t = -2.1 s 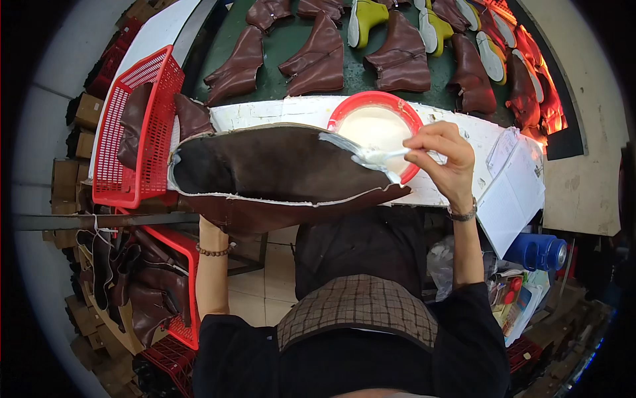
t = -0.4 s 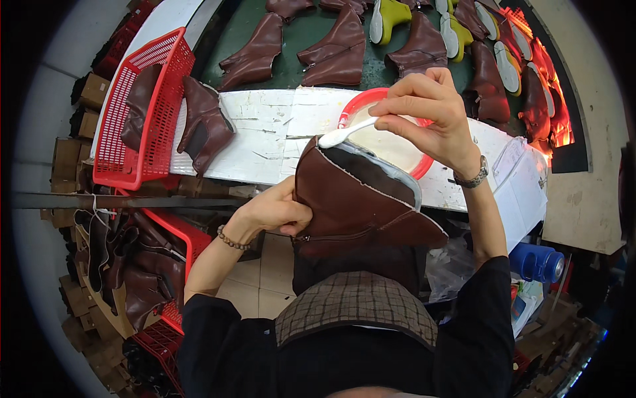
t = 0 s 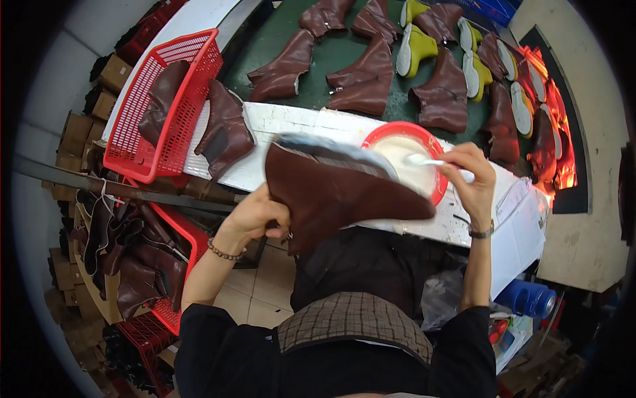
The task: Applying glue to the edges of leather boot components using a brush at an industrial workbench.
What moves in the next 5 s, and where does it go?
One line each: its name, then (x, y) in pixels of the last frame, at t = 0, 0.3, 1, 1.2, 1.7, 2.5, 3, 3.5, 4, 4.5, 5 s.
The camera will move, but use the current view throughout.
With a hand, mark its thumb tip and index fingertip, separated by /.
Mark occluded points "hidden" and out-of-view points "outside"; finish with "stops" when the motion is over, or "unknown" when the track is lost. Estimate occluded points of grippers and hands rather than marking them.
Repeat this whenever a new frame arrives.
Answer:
white glue brush: (435, 163) (474, 165) (477, 180) (478, 169) (483, 165) (465, 164) (433, 189) (446, 176) (417, 180) (434, 188) (442, 181)
brown leather boot upper: (333, 194) (250, 69) (282, 17) stops
brown leather boot upper: (144, 281) (144, 281) (144, 281) (144, 281) (144, 281) (184, 212) (299, 155) (323, 204) (341, 174) (308, 147) (302, 146)
left hand: (283, 221)/(307, 195) (238, 113)/(242, 107) (290, 42)/(276, 40) (292, 29)/(289, 23) (137, 254)/(122, 268) (172, 230)/(153, 207) (321, 155)/(297, 110) (338, 180)/(337, 175) (339, 131)/(341, 132) (324, 147)/(299, 102) (275, 188)/(290, 145)
right hand: (443, 167)/(446, 158) (472, 179)/(472, 172) (477, 191)/(480, 186) (476, 178)/(477, 176) (480, 178)/(483, 172) (465, 177)/(466, 171) (443, 195)/(444, 193) (454, 187)/(457, 178) (430, 190)/(434, 180) (444, 191)/(446, 188) (450, 191)/(454, 186)

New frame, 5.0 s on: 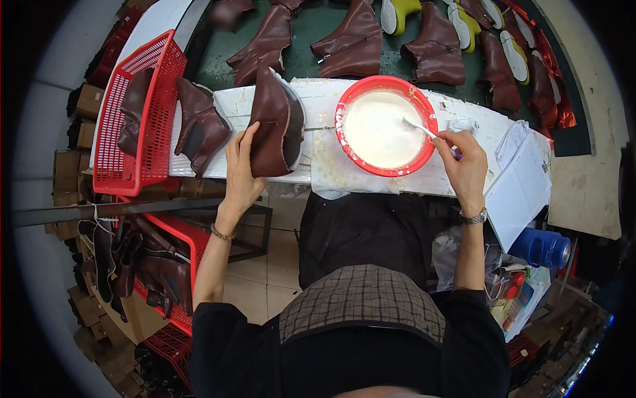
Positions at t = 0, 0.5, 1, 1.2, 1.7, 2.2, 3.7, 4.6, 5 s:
white glue brush: (427, 131) (404, 112) (385, 156) (379, 174) (421, 135) (428, 135) (410, 138) (452, 112) (454, 116)
brown leather boot upper: (275, 124) (321, 138) (306, 96) (323, 96) (296, 141) (311, 155) (326, 183) (174, 74) (215, 40)
left hand: (256, 172)/(260, 125) (302, 195)/(287, 161) (311, 127)/(265, 96) (316, 118)/(289, 92) (249, 182)/(251, 160) (245, 194)/(256, 165) (252, 217)/(273, 195) (202, 100)/(198, 100) (209, 68)/(214, 45)
right hand: (438, 141)/(441, 135) (414, 122)/(416, 113) (405, 163)/(409, 149) (401, 179)/(403, 169) (434, 135)/(438, 132) (439, 140)/(442, 128) (423, 140)/(426, 125) (454, 128)/(451, 123) (454, 131)/(454, 126)

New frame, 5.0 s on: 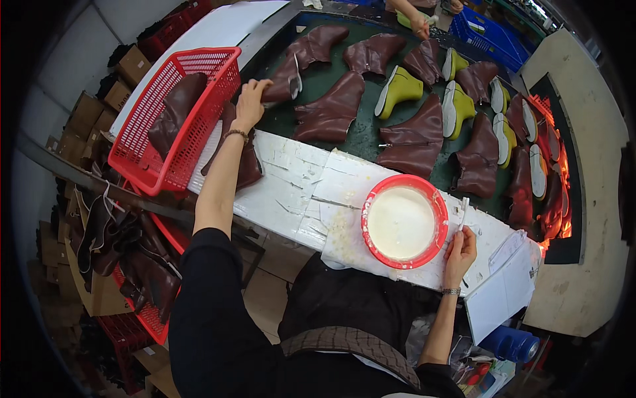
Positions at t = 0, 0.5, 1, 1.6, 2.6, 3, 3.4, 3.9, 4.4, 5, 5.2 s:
white glue brush: (462, 218) (461, 215) (433, 232) (423, 228) (434, 232) (414, 240) (449, 206) (401, 256) (432, 231) (435, 225) (431, 229)
brown leather boot upper: (280, 84) (305, 129) stops
brown leather boot upper: (241, 159) (231, 156) (299, 219) (345, 266) (324, 205) (357, 210) (379, 232) (384, 211) (393, 215) (318, 234) (325, 232)
left hand: (258, 101)/(270, 81) (256, 139)/(216, 114) (268, 169)/(266, 157) (351, 231)/(349, 223) (282, 240)/(299, 183) (304, 237)/(319, 196) (327, 275)/(341, 233) (354, 214)/(329, 171) (337, 238)/(342, 203) (264, 249)/(267, 229) (264, 243)/(278, 226)
right hand: (459, 232)/(459, 226) (460, 230)/(459, 224) (440, 239)/(444, 236) (432, 237)/(437, 228) (443, 240)/(447, 236) (422, 250)/(426, 241) (455, 218)/(461, 209) (414, 263)/(422, 254) (439, 243)/(444, 235) (445, 225)/(447, 223) (440, 234)/(445, 234)

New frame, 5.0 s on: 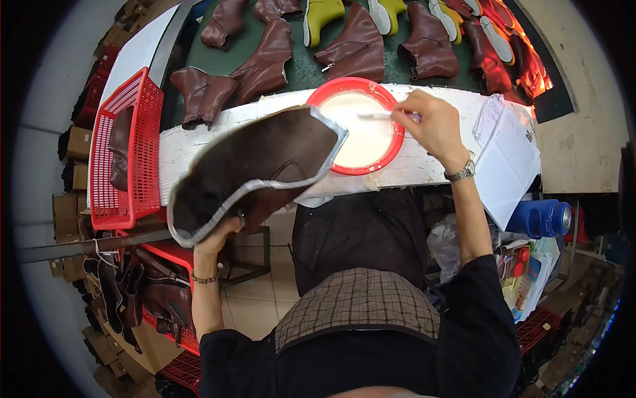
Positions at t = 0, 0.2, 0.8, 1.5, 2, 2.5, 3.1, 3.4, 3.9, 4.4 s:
white glue brush: (388, 115) (387, 123) (380, 135) (347, 113) (347, 120) (317, 120) (426, 92) (420, 96) stops
brown leather boot upper: (203, 95) (203, 95) (203, 95) (203, 95) (203, 95) (203, 95) (203, 95) (203, 95) (203, 95) (197, 78)
brown leather boot upper: (253, 174) (256, 167) (257, 152) (306, 185) (328, 197) (331, 190) (190, 110) (188, 93) (166, 153) (172, 156)
left hand: (236, 219)/(231, 199) (232, 213)/(238, 191) (221, 204)/(233, 163) (263, 213)/(282, 186) (285, 224)/(309, 201) (292, 219)/(304, 213) (189, 141)/(209, 125) (187, 113)/(195, 107) (175, 170)/(183, 162) (223, 110)/(195, 86)
right hand: (398, 111)/(400, 109) (399, 123)/(405, 122) (397, 137)/(395, 125) (367, 113)/(363, 103) (368, 117)/(365, 108) (336, 112)/(331, 101) (427, 105)/(422, 103) (423, 108)/(418, 106) stops

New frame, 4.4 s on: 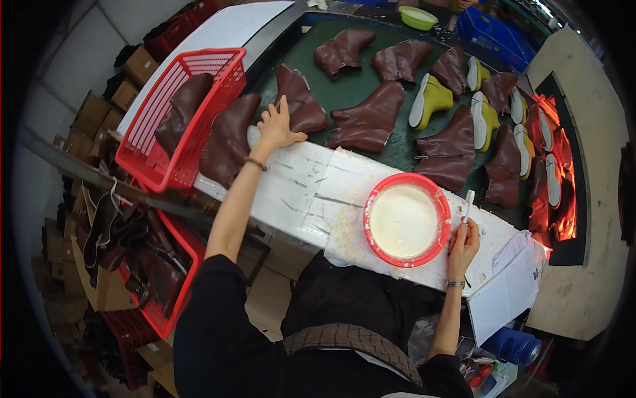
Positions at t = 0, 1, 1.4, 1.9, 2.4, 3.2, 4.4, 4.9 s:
white glue brush: (467, 211) (469, 209) (468, 207) (471, 206) (472, 203) (472, 203) (421, 231) (413, 240)
brown leather boot upper: hidden hidden hidden (80, 243) (80, 243) (114, 237) (327, 258) (346, 227)
left hand: (296, 133)/(282, 95) (230, 170)/(198, 172) (221, 189)/(210, 187) (153, 258)/(134, 262) (98, 244)/(86, 224) (89, 240)/(88, 226) (349, 245)/(348, 231) (351, 196)/(350, 186)
right hand: (464, 223)/(462, 218) (467, 223)/(464, 217) (464, 221)/(461, 216) (468, 214)/(468, 208) (468, 215)/(469, 209) (471, 215)/(472, 208) (439, 234)/(441, 224) (421, 249)/(427, 242)

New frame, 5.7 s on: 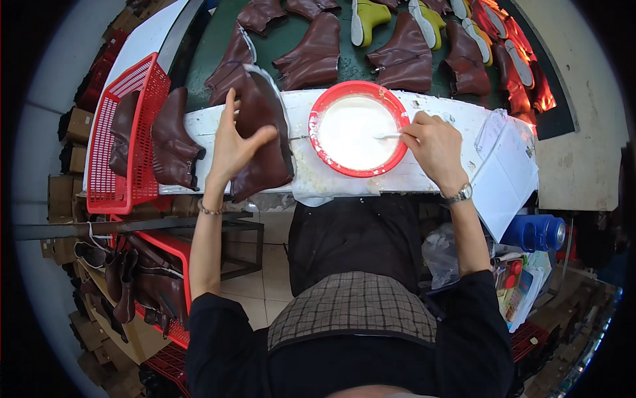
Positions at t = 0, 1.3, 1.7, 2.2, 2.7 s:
white glue brush: (394, 135) (392, 104) (402, 76) (387, 108) (362, 166)
brown leather boot upper: (258, 134) (312, 143) (314, 136) (309, 114) (286, 94)
left hand: (273, 133)/(232, 92) (292, 205)/(268, 170) (290, 198)/(273, 158) (284, 169)/(258, 123) (284, 127)/(234, 103)
right hand: (404, 137)/(410, 136) (407, 110)/(409, 98) (415, 88)/(416, 77) (399, 119)/(402, 107) (382, 171)/(381, 158)

